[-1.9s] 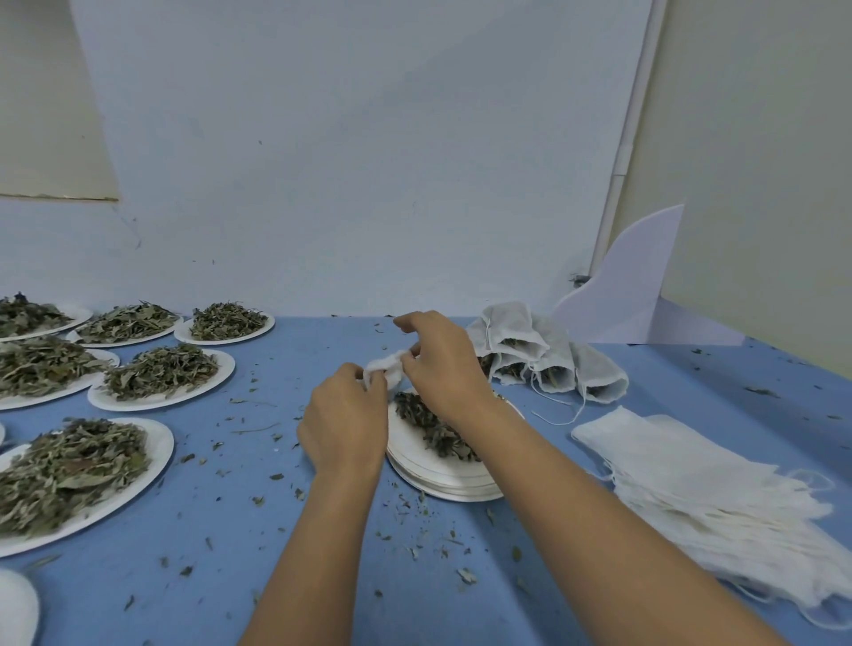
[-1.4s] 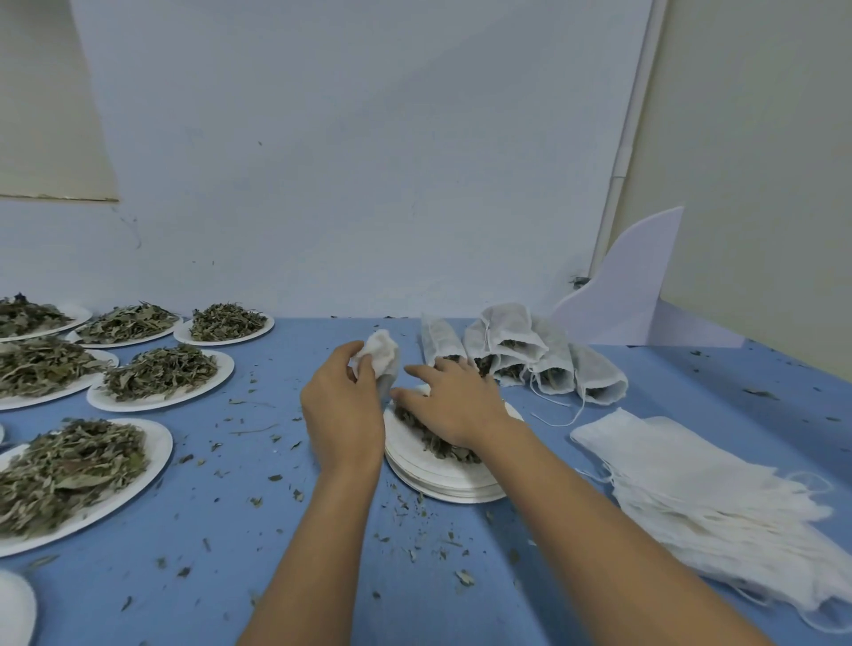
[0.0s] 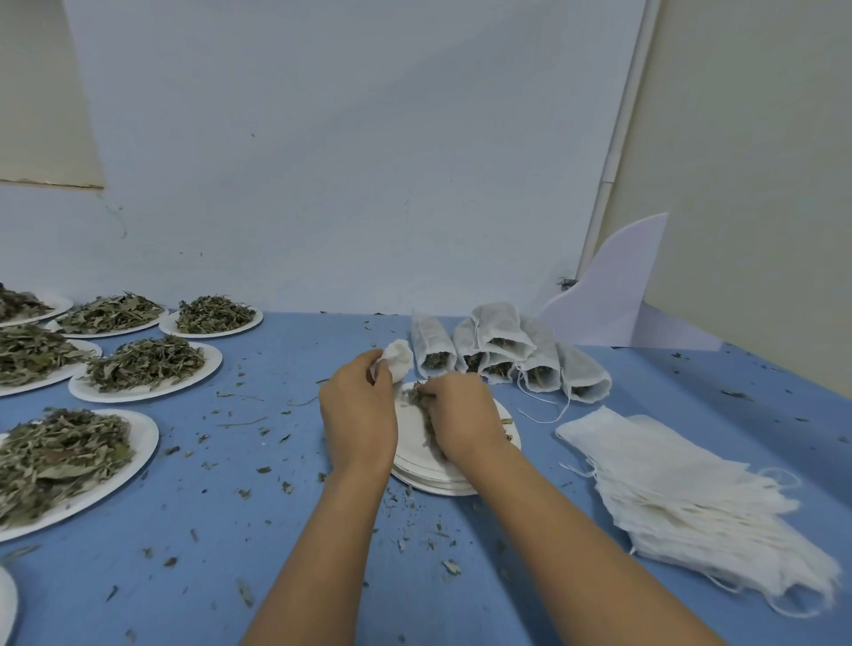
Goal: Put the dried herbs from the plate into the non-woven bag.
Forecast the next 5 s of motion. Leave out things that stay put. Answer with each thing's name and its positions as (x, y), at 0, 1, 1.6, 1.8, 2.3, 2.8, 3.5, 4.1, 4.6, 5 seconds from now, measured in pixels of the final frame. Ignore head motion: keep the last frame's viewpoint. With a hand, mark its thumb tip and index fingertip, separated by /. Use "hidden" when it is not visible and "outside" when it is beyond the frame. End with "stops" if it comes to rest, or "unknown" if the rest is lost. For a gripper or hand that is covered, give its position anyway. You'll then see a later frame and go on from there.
white non-woven drawstring bag: (395, 360) (414, 376) (395, 338) (398, 338) (390, 349) (408, 345) (440, 345) (447, 366) (457, 362) (449, 375)
small heap of dried herbs: (426, 410) (458, 424) (462, 421) (462, 424) (461, 433) (470, 431) stops
left hand: (371, 354)/(370, 342) (400, 361)/(416, 356) (424, 345)/(430, 340) (449, 349)/(451, 344) (457, 365)/(427, 359) (460, 379)/(433, 366) (472, 386)/(456, 374) (429, 374)/(424, 367) (448, 369)/(446, 373) (449, 380)/(432, 384)
right hand: (443, 399)/(430, 411) (427, 374)/(432, 359) (446, 362)/(441, 346) (453, 361)/(452, 344) (445, 386)/(440, 357) (473, 373)/(438, 368) (470, 370)/(463, 368) (456, 389)/(458, 391) (471, 372)/(469, 377) (467, 370)/(464, 376)

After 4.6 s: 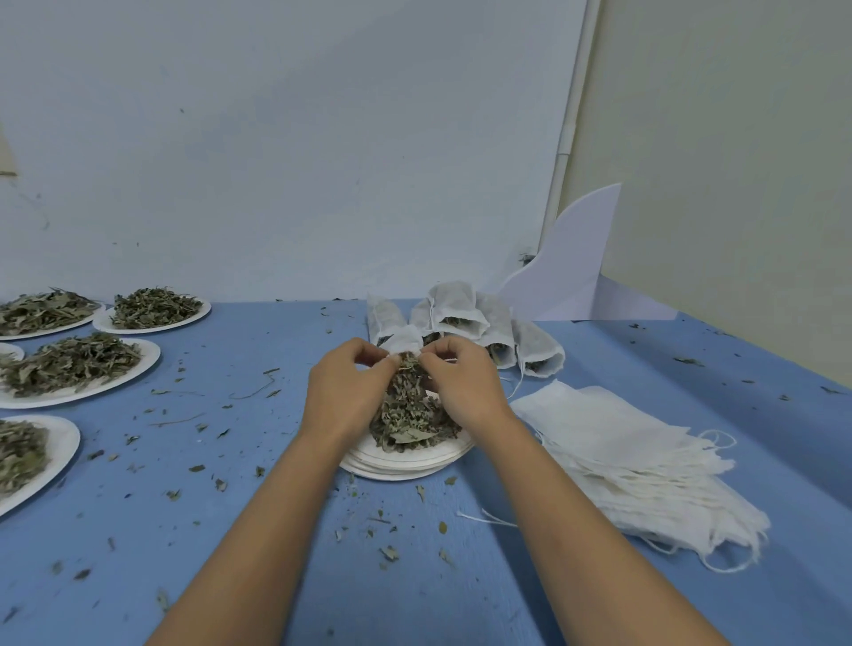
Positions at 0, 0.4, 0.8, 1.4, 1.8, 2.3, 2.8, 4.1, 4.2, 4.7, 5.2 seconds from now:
white non-woven drawstring bag: (402, 344) (393, 357) (386, 343) (397, 346) (393, 345) (401, 353) (384, 356) (383, 359) (386, 344) (381, 355) (366, 342)
small heap of dried herbs: (410, 414) (410, 414) (410, 414) (410, 414) (410, 414) (410, 414) (410, 414) (410, 414) (410, 414) (410, 414) (396, 401)
left hand: (392, 351)/(391, 356) (394, 363)/(375, 367) (366, 363)/(367, 364) (408, 356)/(390, 360) (384, 354)/(378, 353) (408, 363)/(390, 347) (363, 364)/(360, 359) (369, 346)/(356, 344) (375, 347)/(362, 337) (363, 353)/(364, 332) (342, 329)/(345, 317)
right hand: (418, 353)/(415, 358) (412, 351)/(408, 358) (405, 359)/(404, 369) (417, 352)/(412, 357) (412, 357)/(406, 367) (426, 347)/(420, 352) (400, 361)/(403, 372) (407, 348)/(409, 333) (392, 356)/(399, 329) (404, 352)/(403, 342) (370, 418)/(380, 366)

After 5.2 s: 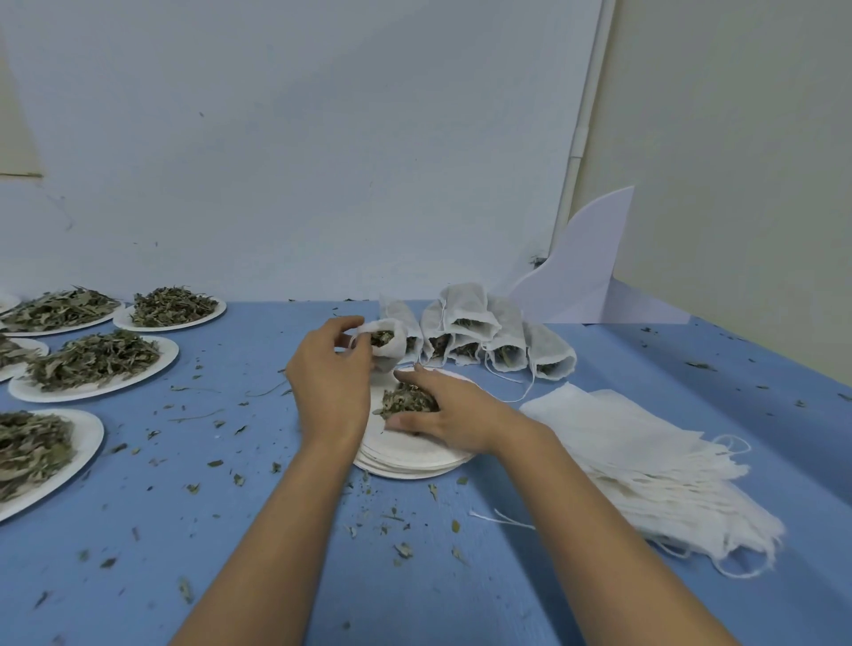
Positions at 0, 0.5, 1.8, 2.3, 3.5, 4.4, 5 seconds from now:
white non-woven drawstring bag: (381, 342) (389, 350) (393, 354) (360, 333) (342, 338) (347, 342) (350, 344)
small heap of dried herbs: (410, 401) (405, 402) (409, 406) (421, 405) (380, 389) (384, 394) (389, 394)
left hand: (357, 329)/(360, 317) (378, 350)/(370, 336) (379, 359)/(381, 328) (347, 317)/(344, 323) (320, 328)/(323, 334) (325, 331)/(328, 334) (327, 332)/(330, 339)
right hand: (383, 418)/(393, 366) (389, 353)/(410, 316) (404, 358)/(399, 348) (425, 353)/(440, 365) (361, 389)/(358, 391) (394, 400)/(390, 403) (375, 397)/(384, 396)

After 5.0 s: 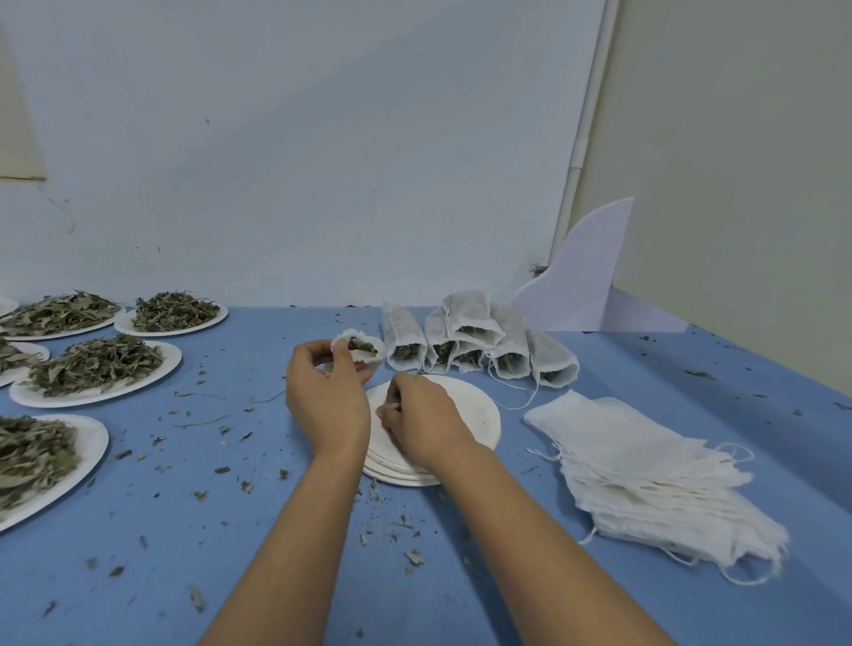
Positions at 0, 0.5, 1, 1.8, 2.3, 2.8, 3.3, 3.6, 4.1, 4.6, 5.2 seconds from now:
white non-woven drawstring bag: (358, 350) (363, 352) (376, 353) (365, 358) (382, 345) (368, 349) (372, 349) (389, 348) (411, 352) (414, 356) (428, 357)
small heap of dried herbs: (395, 401) (403, 397) (406, 399) (426, 401) (453, 413) (448, 407) (433, 406) (436, 410) (439, 413) (433, 416) (439, 407)
left hand: (335, 338)/(339, 345) (343, 336)/(345, 343) (357, 339)/(358, 343) (411, 355)/(414, 358) (430, 389)/(439, 380) (455, 384)/(429, 371) (430, 377)/(407, 373) (436, 380)/(413, 375) (431, 378)/(410, 373) (412, 367)/(404, 370) (444, 405)/(427, 375)
right hand: (382, 403)/(390, 403) (380, 395)/(403, 374) (423, 397)/(410, 384) (416, 386)/(415, 370) (438, 378)/(443, 369) (441, 362)/(426, 376) (452, 358)/(426, 351) (440, 359)/(432, 351) (443, 364)/(433, 363) (439, 367)/(430, 368) (452, 378)/(444, 374)

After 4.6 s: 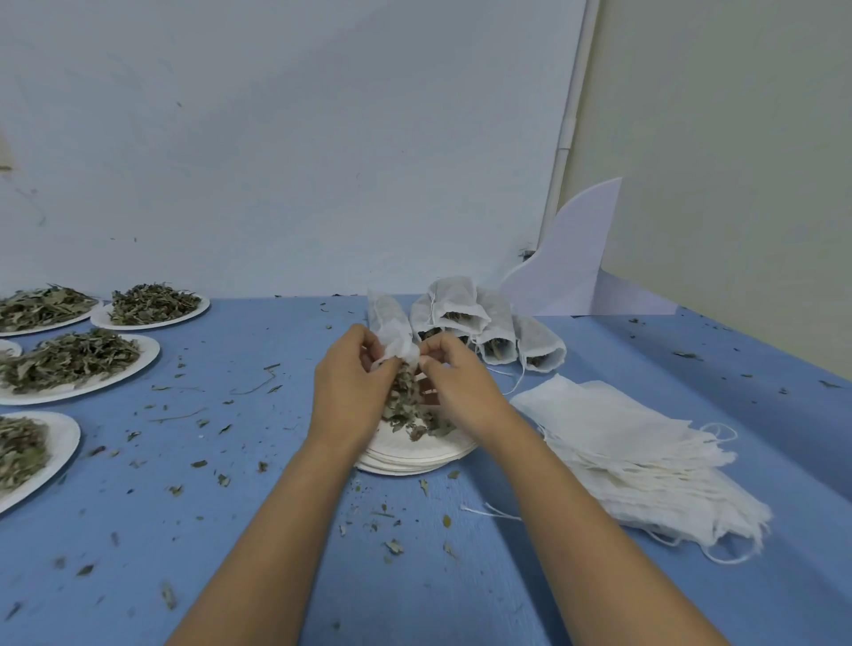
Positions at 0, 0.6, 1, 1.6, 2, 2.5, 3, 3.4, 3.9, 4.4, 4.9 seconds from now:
white non-woven drawstring bag: (395, 344) (409, 343) (396, 346) (381, 369) (407, 343) (393, 355) (397, 353) (407, 337) (362, 337) (386, 355) (391, 348)
left hand: (394, 355)/(384, 358) (426, 393)/(407, 362) (399, 349)/(376, 351) (345, 373)/(354, 366) (388, 342)/(389, 348) (368, 366)/(369, 361) (385, 331)/(371, 335) (404, 344)/(403, 343) (394, 361)/(390, 357) (368, 345)/(369, 343) (386, 349)/(401, 330)
right hand: (422, 354)/(412, 355) (435, 364)/(427, 361) (425, 345)/(417, 347) (402, 387)/(393, 384) (432, 350)/(422, 351) (408, 361)/(411, 373) (397, 368)/(410, 352) (409, 351)/(407, 347) (404, 347)/(395, 350) (406, 345)/(405, 333) (425, 349)/(417, 340)

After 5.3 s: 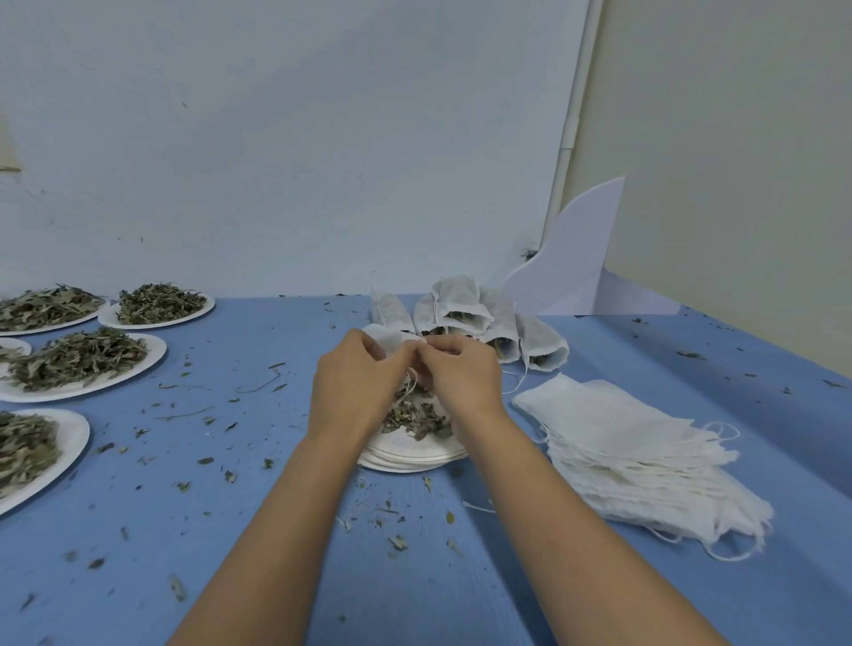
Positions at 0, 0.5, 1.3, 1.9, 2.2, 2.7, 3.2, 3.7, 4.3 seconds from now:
white non-woven drawstring bag: (390, 340) (410, 344) (394, 342) (366, 342) (362, 340) (357, 340) (342, 339) (347, 343) (359, 341)
small heap of dried herbs: (417, 417) (417, 417) (417, 417) (402, 399) (417, 406) (393, 398) (378, 404) (389, 406) (396, 399)
left hand: (414, 336)/(384, 360) (343, 351)/(352, 345) (368, 343)/(367, 346) (333, 319)/(332, 321) (326, 317)/(325, 317) (321, 320)/(320, 321) (304, 321)/(303, 321) (308, 323)/(308, 324) (325, 323)/(324, 325)
right hand: (415, 348)/(410, 347) (430, 346)/(429, 344) (413, 351)/(409, 342) (382, 397)/(378, 390) (426, 345)/(431, 366) (418, 370)/(418, 386) (373, 411)/(342, 378) (396, 395)/(379, 396) (369, 401)/(400, 400)

